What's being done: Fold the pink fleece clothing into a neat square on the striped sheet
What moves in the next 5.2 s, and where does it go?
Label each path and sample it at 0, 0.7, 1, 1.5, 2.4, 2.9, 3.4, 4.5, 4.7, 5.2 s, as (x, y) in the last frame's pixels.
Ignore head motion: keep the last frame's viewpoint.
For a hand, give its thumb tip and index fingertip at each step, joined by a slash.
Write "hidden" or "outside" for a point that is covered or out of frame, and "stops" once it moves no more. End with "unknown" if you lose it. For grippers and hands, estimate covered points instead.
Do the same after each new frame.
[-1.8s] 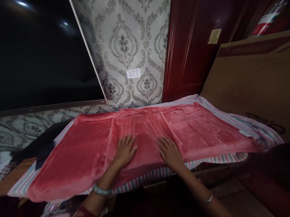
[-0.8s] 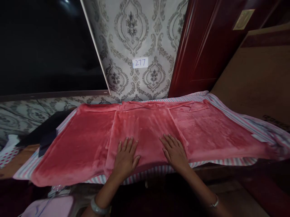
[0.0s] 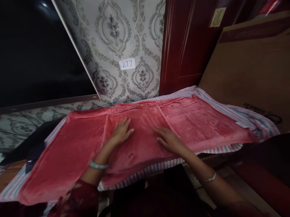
small folded pink fleece garment: (139, 136) (139, 136) (139, 136) (139, 136) (138, 136) (138, 137) (138, 137) (135, 139) (135, 133) (134, 123)
left hand: (132, 129)/(130, 119) (122, 114)/(123, 113) (125, 118)/(124, 116) (124, 118)/(124, 115) (112, 120)/(108, 123) unknown
right hand: (157, 138)/(152, 130) (150, 112)/(149, 109) (150, 113)/(150, 110) (150, 113)/(150, 110) (155, 111)/(159, 108) (156, 110)/(159, 107) (155, 110)/(158, 107) (181, 107)/(181, 105) (175, 97)/(176, 96) (170, 125)/(168, 121)

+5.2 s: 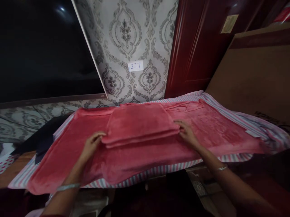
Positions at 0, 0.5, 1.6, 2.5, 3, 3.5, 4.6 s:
small folded pink fleece garment: (141, 123) (140, 125) (140, 132) stops
right hand: (176, 127)/(174, 124) (173, 126)/(171, 124) (173, 124)/(174, 115) (154, 115)/(153, 113) (154, 116)/(153, 113) (153, 117)/(153, 113) (153, 134)/(150, 127)

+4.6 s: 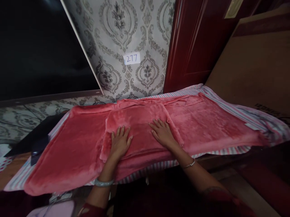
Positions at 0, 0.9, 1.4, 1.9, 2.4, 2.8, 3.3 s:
left hand: (131, 136)/(129, 129) (142, 151)/(141, 138) (140, 149)/(140, 137) (141, 147)/(140, 136) (141, 147)/(139, 136) (131, 148)/(132, 139) (104, 149)/(104, 150)
right hand: (152, 131)/(149, 124) (148, 144)/(145, 136) (168, 146)/(165, 136) (184, 144)/(182, 140) (185, 139)/(184, 141) (183, 141)/(183, 144) (179, 139)/(181, 140)

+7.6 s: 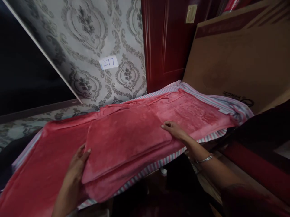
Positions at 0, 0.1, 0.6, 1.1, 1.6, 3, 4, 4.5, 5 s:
small folded pink fleece garment: (126, 139) (126, 138) (126, 137) (126, 138) (127, 137) (129, 135) (130, 135) (126, 134) (125, 134)
right hand: (160, 126)/(165, 129) (162, 127)/(166, 130) (169, 136)/(169, 134) (168, 135)/(170, 137) (168, 136)/(171, 139) (142, 117)/(139, 108) (161, 135)/(159, 131) (156, 125)/(155, 125) (157, 123)/(157, 125)

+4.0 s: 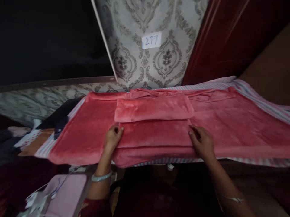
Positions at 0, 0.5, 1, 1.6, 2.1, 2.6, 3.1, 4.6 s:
left hand: (122, 128)/(120, 131) (126, 118)/(123, 119) (122, 118)/(121, 120) (121, 132)/(118, 135) (122, 141)/(119, 140) (119, 136)/(117, 130) (136, 141)/(136, 131) (140, 139)/(145, 130)
right hand: (189, 132)/(188, 127) (184, 120)/(184, 119) (187, 118)/(186, 121) (194, 131)/(196, 135) (195, 139)/(196, 141) (194, 135)/(194, 128) (176, 138)/(175, 128) (209, 142)/(203, 141)

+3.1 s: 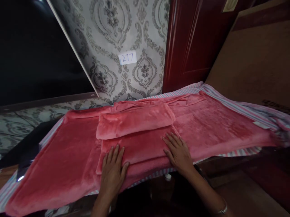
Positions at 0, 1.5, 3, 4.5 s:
left hand: (125, 160)/(123, 148) (127, 158)/(132, 146) (135, 137)/(133, 127) (135, 137)/(133, 126)
right hand: (165, 149)/(162, 138) (193, 148)/(188, 148) (145, 130)/(145, 120) (178, 133)/(177, 126)

